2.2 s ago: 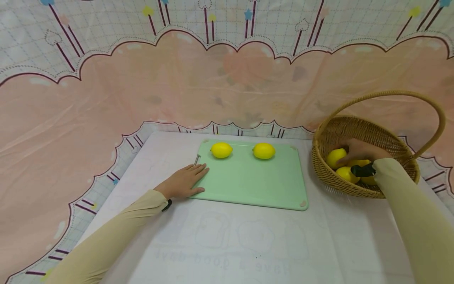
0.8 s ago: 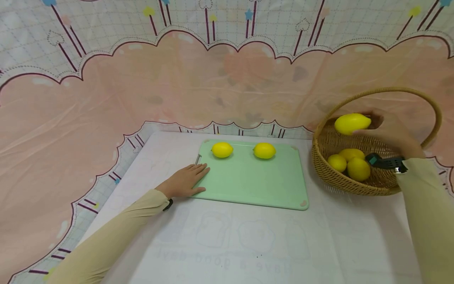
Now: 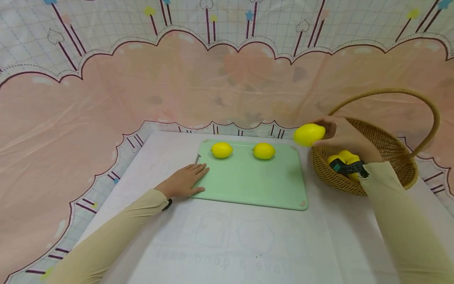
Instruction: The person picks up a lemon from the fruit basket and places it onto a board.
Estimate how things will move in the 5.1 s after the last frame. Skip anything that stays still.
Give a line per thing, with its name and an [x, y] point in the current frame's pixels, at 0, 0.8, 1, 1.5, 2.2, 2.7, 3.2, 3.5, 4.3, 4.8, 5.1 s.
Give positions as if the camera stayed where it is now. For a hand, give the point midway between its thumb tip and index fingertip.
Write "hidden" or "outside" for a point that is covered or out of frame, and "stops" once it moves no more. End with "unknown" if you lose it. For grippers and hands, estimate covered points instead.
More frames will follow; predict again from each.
yellow lemon: [309, 134] [254, 150] [249, 155] [243, 161] stops
right hand: [305, 135] [250, 149] [244, 154] [239, 159] [238, 158] [236, 157] [237, 158] [237, 158] [236, 159] [237, 157] [239, 153]

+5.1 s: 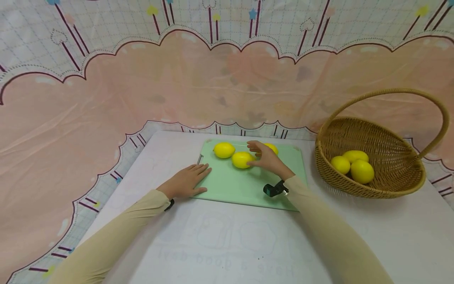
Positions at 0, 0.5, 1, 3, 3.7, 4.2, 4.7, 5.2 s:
yellow lemon: [362, 171] [362, 171] [362, 171] [362, 171] [351, 175] [348, 174] [344, 172] [344, 173]
right hand: [242, 153] [264, 144] [323, 143] [355, 169] [347, 174] [345, 174] [342, 169] [340, 170]

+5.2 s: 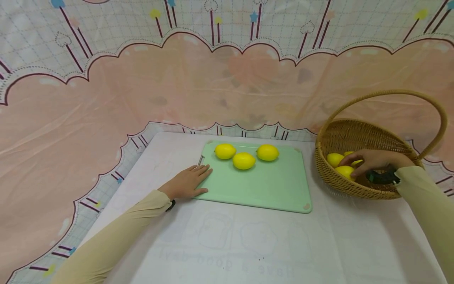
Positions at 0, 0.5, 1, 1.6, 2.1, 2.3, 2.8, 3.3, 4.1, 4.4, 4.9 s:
yellow lemon: [345, 174] [345, 173] [345, 172] [354, 154] [329, 146] [314, 148] [283, 159] [277, 168] [284, 167] stops
right hand: [341, 171] [341, 172] [340, 170] [353, 151] [328, 146] [312, 149] [282, 160] [274, 168] [282, 167] [281, 166] [279, 168]

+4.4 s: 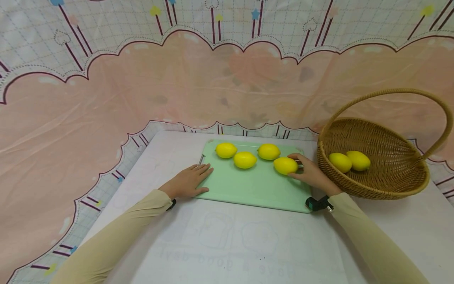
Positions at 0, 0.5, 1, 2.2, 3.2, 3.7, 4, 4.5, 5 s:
right hand: [282, 166] [281, 168] [280, 166] [319, 143] [351, 149] [353, 156] [353, 158] [353, 160] [353, 163]

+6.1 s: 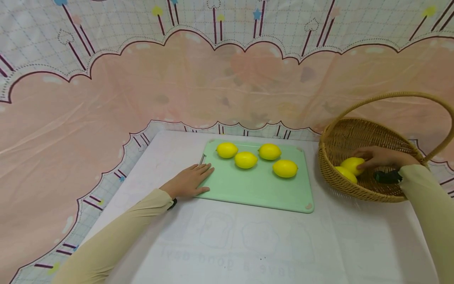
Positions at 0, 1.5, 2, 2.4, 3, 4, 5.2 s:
yellow lemon: [353, 166] [360, 146] [355, 137] [315, 146] [266, 171] [232, 177] [231, 177]
right hand: [347, 163] [358, 145] [354, 138] [313, 146] [264, 170] [230, 176] [228, 177]

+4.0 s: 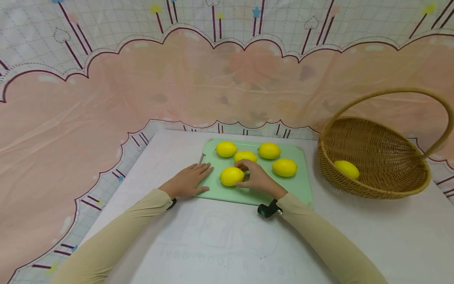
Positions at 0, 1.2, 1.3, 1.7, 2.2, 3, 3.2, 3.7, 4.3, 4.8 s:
right hand: [230, 176] [227, 176] [227, 176] [229, 174] [231, 173] [238, 170] [244, 167] [281, 154] [337, 152] [339, 161]

